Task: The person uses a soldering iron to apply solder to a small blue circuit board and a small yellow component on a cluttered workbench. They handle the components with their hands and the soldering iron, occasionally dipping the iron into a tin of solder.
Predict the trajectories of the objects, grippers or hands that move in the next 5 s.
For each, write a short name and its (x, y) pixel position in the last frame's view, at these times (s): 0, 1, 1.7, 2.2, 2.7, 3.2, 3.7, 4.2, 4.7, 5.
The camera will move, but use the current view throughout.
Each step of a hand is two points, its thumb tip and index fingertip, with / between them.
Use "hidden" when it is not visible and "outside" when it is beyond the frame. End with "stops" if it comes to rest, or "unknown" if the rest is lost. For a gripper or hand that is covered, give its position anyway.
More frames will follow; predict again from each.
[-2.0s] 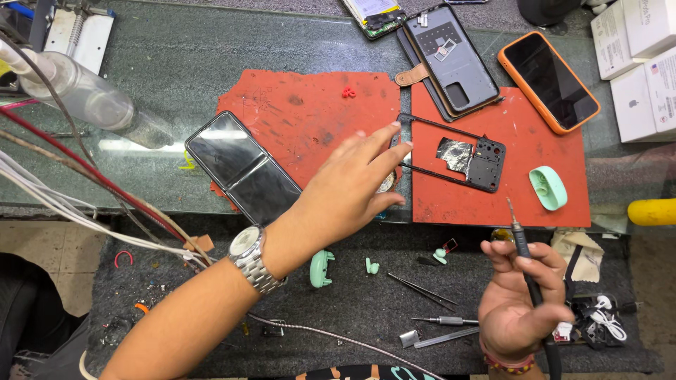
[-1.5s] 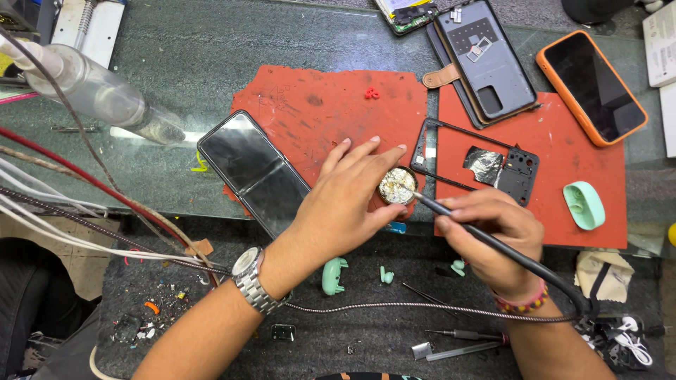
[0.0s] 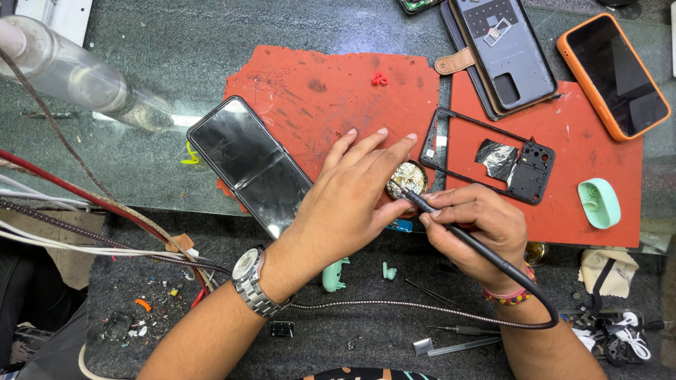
black soldering iron: (446, 224) (455, 224) (454, 224) (453, 222) (501, 205) (515, 208) (503, 244) (481, 231) (473, 231) (488, 226)
left hand: (411, 209)/(410, 135) (412, 214)/(412, 141) (412, 215)/(412, 144) (411, 215)/(414, 142) (412, 214)/(414, 145) (397, 237)/(404, 205) (386, 233)/(391, 214) (376, 222)/(393, 191) (380, 220)/(390, 178) (377, 226)/(397, 190)
right hand: (426, 220)/(437, 215) (433, 220)/(443, 214) (433, 219)/(442, 215) (434, 221)/(445, 215) (501, 189)/(499, 198) (521, 201)/(521, 198) (466, 246)/(484, 244) (443, 236)/(455, 225) (439, 233)/(446, 222) (461, 226)/(469, 215)

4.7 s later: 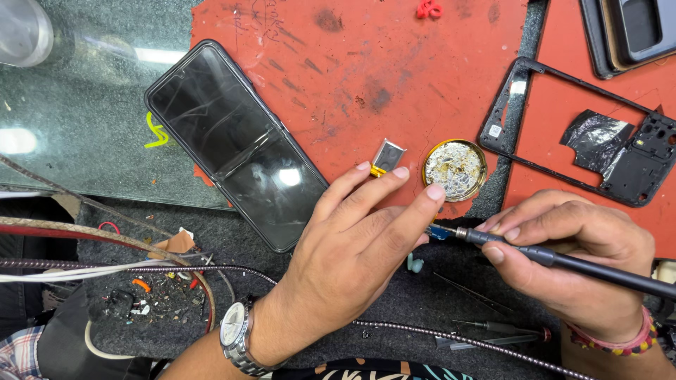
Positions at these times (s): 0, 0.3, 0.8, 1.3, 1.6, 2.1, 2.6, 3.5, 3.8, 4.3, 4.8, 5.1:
black soldering iron: (549, 258) (579, 257) (610, 249) (607, 248) (619, 242) (579, 253) (588, 247) (594, 249) (591, 254) (592, 260) (583, 273) (580, 273)
small blue circuit board: (436, 231) (433, 238) (428, 248) (430, 250) (432, 251) (459, 253) (470, 269) hidden hidden (453, 320) (461, 322) (465, 318)
left hand: (415, 237)/(438, 188) (411, 246)/(447, 205) (417, 276)/(443, 262) (415, 276)/(440, 267) (420, 279)/(434, 271) (428, 273)/(453, 253) (449, 303)/(455, 263) (410, 312)/(438, 295) (407, 334)/(406, 327) (428, 332)/(446, 321) (430, 331)/(456, 323) (428, 328)/(456, 318)
right hand: (495, 251)/(509, 239) (532, 248)/(548, 236) (589, 243)/(607, 230) (581, 245)/(599, 232) (616, 245)/(614, 222) (496, 280)/(537, 257) (505, 279)/(547, 256) (509, 271)/(556, 258) (507, 270)/(558, 262) (515, 277)/(557, 268) (514, 312)/(553, 292) (511, 316)/(549, 292)

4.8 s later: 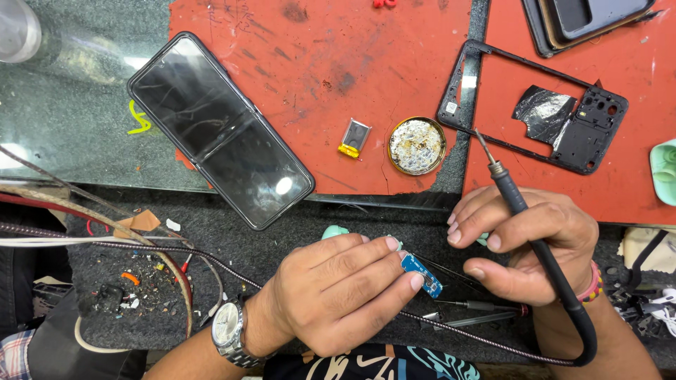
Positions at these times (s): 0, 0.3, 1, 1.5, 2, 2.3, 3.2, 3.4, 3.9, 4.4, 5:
black soldering iron: (527, 225) (524, 224) (521, 228) (513, 229) (514, 225) (502, 224) (502, 225) (508, 220) (510, 218) (517, 213) (487, 215)
small blue circuit board: (420, 274) (424, 271) (432, 273) (433, 250) (432, 245) (428, 236) (426, 241) (421, 240) (428, 243) (422, 228) (397, 185)
left hand: (393, 285)/(414, 273) (392, 283)/(414, 270) (405, 286)/(420, 270) (411, 264)/(422, 245) (414, 261)/(420, 245) (400, 248)/(410, 241) (400, 260)/(405, 243) (413, 252)/(403, 219) (414, 251)/(406, 229) (405, 247)/(401, 225) (382, 219)/(382, 199)
right hand: (472, 268)/(502, 244) (468, 271)/(498, 243) (463, 271)/(493, 244) (454, 283)/(484, 249) (452, 279)/(487, 244) (441, 255)/(471, 236) (441, 249)/(472, 236) (454, 244)/(483, 235) (462, 244)/(488, 238) (467, 243)/(492, 229) (454, 206)/(467, 193)

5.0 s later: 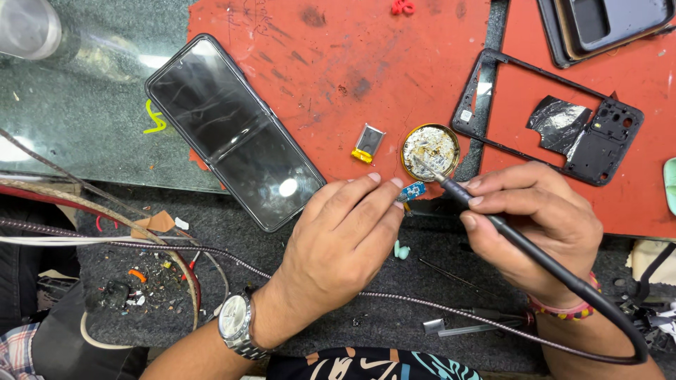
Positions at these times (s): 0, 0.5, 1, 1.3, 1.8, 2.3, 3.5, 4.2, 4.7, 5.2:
black soldering iron: (500, 225) (486, 226) (484, 224) (532, 237) (498, 253) (495, 252) (497, 252) (506, 252) stops
right hand: (466, 215)/(480, 202) (454, 220)/(464, 206) (450, 219)/(464, 205) (500, 229)/(510, 228) (461, 247)/(475, 240) (458, 248)/(469, 240) (456, 248)/(466, 242) (462, 247)/(477, 238) stops

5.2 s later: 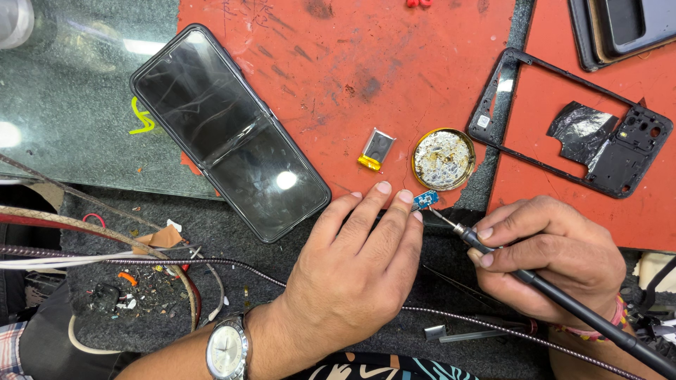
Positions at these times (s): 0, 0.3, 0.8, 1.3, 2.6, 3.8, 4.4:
black soldering iron: (522, 273) (535, 256) (503, 233) (499, 230) (521, 276) (520, 276) (516, 274)
right hand: (475, 264)/(489, 256) (489, 249)/(507, 238) (472, 228)/(483, 212) (473, 226)/(479, 210) (468, 258)/(489, 263) (468, 263)/(488, 264) (465, 263)/(482, 261)

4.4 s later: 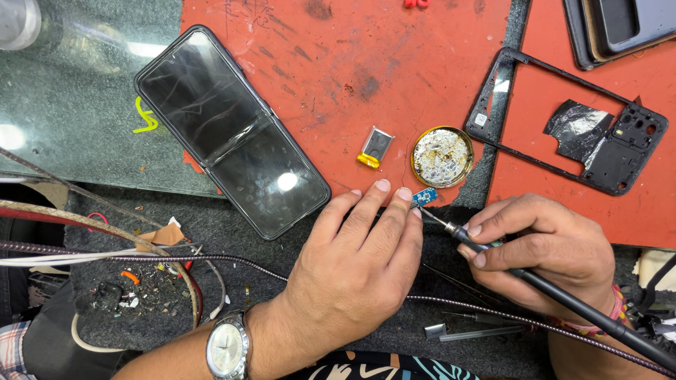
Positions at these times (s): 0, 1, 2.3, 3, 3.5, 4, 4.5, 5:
black soldering iron: (513, 269) (520, 228) (528, 259) (516, 264) (516, 265) (518, 266) (524, 266) (524, 266)
right hand: (463, 259)/(480, 257) (486, 226)/(501, 217) (489, 247)/(503, 243) (475, 263)/(490, 255) (473, 263)/(488, 255) (476, 262)/(489, 256) (478, 255)/(496, 252) (478, 259)/(494, 253)

